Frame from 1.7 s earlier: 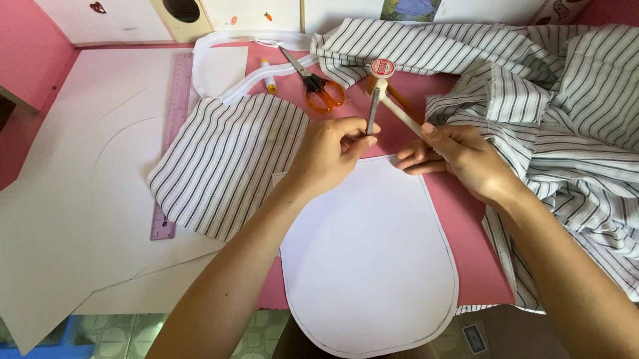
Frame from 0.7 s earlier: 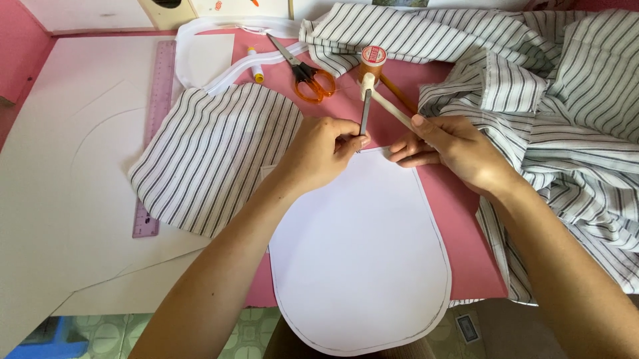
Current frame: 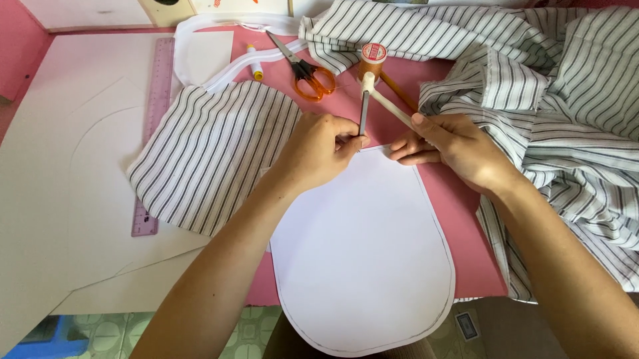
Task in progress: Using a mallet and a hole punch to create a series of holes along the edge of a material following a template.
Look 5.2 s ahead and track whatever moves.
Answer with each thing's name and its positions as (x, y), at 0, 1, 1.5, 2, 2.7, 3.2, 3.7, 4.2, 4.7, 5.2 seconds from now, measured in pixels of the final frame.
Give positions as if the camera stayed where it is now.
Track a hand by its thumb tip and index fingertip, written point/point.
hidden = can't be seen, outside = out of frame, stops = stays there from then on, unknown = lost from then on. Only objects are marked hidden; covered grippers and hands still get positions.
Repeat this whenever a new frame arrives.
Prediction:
small wooden mallet: (390, 105) (390, 106) (390, 105) (395, 101) (441, 89) (408, 136) (417, 108) (401, 94) (391, 104) (388, 107)
left hand: (358, 140)/(356, 149) (355, 139)/(357, 146) (357, 139)/(359, 147) (358, 143)/(357, 151) (366, 142)/(340, 156) (369, 143)/(365, 149) (371, 141)/(355, 156) (365, 142)/(365, 148) (360, 138)/(357, 142) (366, 140)/(367, 143)
right hand: (410, 115)/(404, 152) (410, 115)/(408, 153) (411, 114)/(407, 154) (419, 110)/(415, 150) (479, 113)/(482, 155) (450, 140)/(476, 170) (455, 122)/(477, 154) (427, 106)/(423, 149) (412, 110)/(413, 153) (411, 113)/(411, 155)

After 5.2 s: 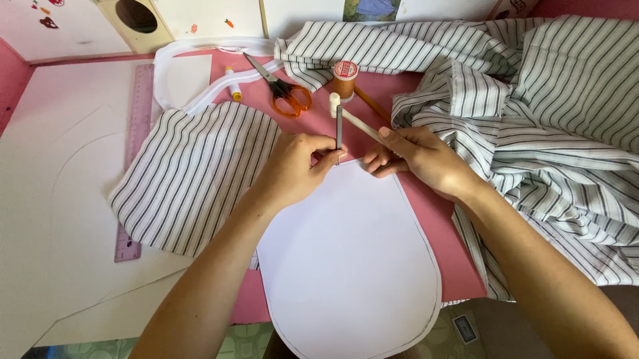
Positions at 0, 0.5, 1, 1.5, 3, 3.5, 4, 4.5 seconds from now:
small wooden mallet: (357, 123) (357, 124) (357, 124) (411, 115) (359, 117) (358, 119) (358, 120) (360, 115)
left hand: (340, 155)/(342, 157) (342, 158)/(344, 159) (337, 161)/(339, 164) (341, 158)/(313, 173) (332, 159)/(332, 162) (333, 159)/(335, 162) (332, 158)/(336, 164) (335, 160)/(339, 160)
right hand: (379, 128)/(383, 167) (377, 129)/(379, 168) (377, 130)/(381, 169) (448, 131)/(448, 170) (381, 123)/(380, 159) stops

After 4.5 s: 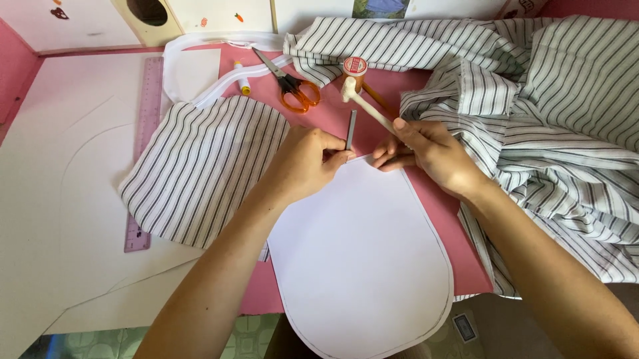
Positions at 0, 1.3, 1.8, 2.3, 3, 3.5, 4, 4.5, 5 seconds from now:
small wooden mallet: (371, 111) (388, 136) (380, 117) (378, 120) (377, 120) (378, 121) (377, 121) (386, 119) (383, 144)
thin metal hole punch: (350, 134) (350, 147) (343, 130) (343, 130) (347, 132) (347, 132) (348, 137) (349, 137) (348, 145)
left hand: (345, 155)/(349, 155) (352, 155)/(329, 170) (344, 153)/(341, 161) (342, 151)/(344, 156) (342, 154)/(346, 158) (342, 155)/(347, 155) (339, 157)/(344, 158) (343, 157)/(347, 155) (350, 156)/(323, 174)
right hand: (394, 118)/(390, 154) (427, 139)/(445, 168) (394, 121)/(398, 159) (392, 125)/(392, 162) (392, 125)/(391, 161) (393, 126)/(392, 162) (392, 126)/(391, 162) (402, 126)/(401, 163) (424, 145)/(440, 175)

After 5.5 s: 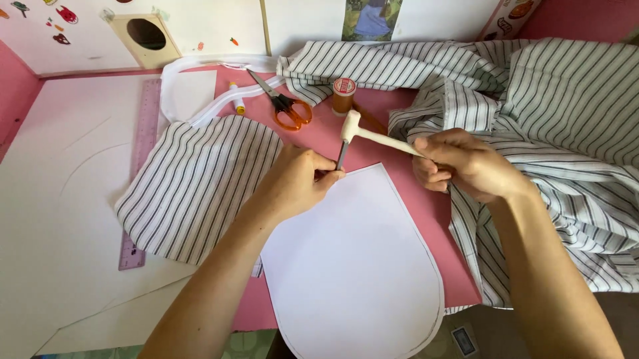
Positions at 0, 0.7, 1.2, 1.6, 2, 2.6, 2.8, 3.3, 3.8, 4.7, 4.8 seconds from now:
small wooden mallet: (380, 139) (352, 138) (352, 139) (351, 140) (351, 141) (352, 142) (352, 142) (351, 142) (383, 130) (403, 110) (397, 102)
thin metal hole punch: (341, 157) (326, 151) (326, 151) (330, 152) (330, 152) (333, 151) stops
left hand: (333, 174)/(337, 173) (330, 172)/(330, 177) (325, 171)/(326, 172) (330, 173)/(331, 173) (326, 173)/(328, 176) (327, 173)/(330, 177) (327, 173)/(329, 179) (328, 172)/(329, 180) (337, 173)/(307, 184) (336, 172)/(306, 183) (327, 173)/(327, 182)
right hand: (422, 142)/(435, 174) (375, 145)/(379, 178) (374, 148)/(376, 179) (374, 147)/(376, 180) (373, 148)/(377, 181) (373, 147)/(377, 180) (374, 148)/(378, 180) (373, 148)/(375, 180) (411, 147)/(419, 177) (429, 131)/(435, 163) (416, 124)/(405, 157)

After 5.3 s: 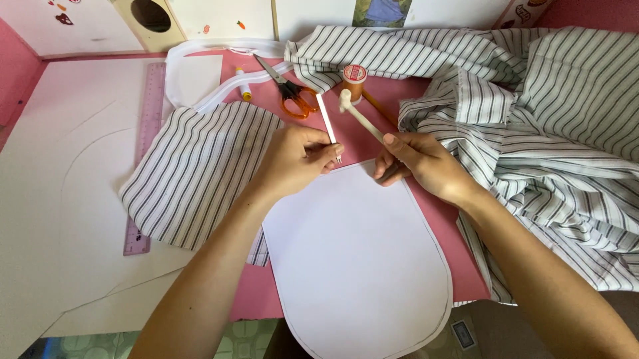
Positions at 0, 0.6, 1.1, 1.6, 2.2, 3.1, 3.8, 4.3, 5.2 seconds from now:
small wooden mallet: (364, 121) (365, 123) (364, 123) (361, 126) (393, 132) (427, 108) (363, 129) (355, 124) (352, 129)
thin metal hole punch: (329, 128) (341, 139) (344, 139) (343, 144) (344, 145) (345, 147) (342, 141) (334, 135) (338, 141)
left hand: (337, 150)/(337, 158) (338, 161)/(340, 167) (337, 163)/(339, 167) (334, 164)/(334, 171) (346, 164)/(320, 178) (336, 165)/(336, 173) (337, 161)/(336, 170) (336, 160)/(337, 164) (335, 162)/(340, 160)
right hand: (384, 134)/(387, 165) (384, 134)/(387, 168) (384, 136)/(387, 169) (382, 138)/(387, 170) (431, 149)/(457, 168) (455, 134)/(451, 171) (375, 147)/(373, 171) (374, 145)/(368, 169) (372, 148)/(366, 170)

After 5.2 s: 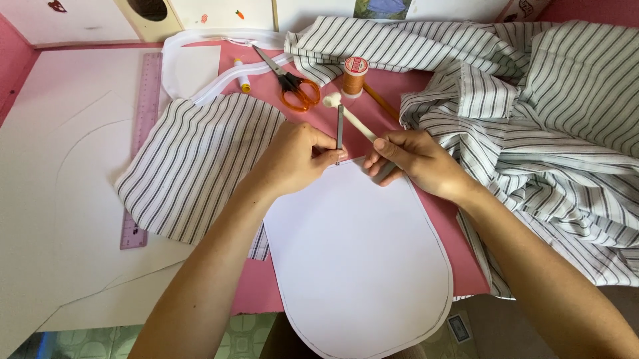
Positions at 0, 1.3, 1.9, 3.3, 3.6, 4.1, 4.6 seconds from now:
small wooden mallet: (354, 122) (390, 124) (418, 94) (357, 137) stops
left hand: (336, 155)/(342, 153) (346, 157)/(315, 168) (346, 157)/(323, 170) (333, 157)/(333, 160) stops
right hand: (374, 141)/(368, 163) (429, 142)/(442, 165) (450, 119)/(458, 155) (380, 141)/(383, 169) stops

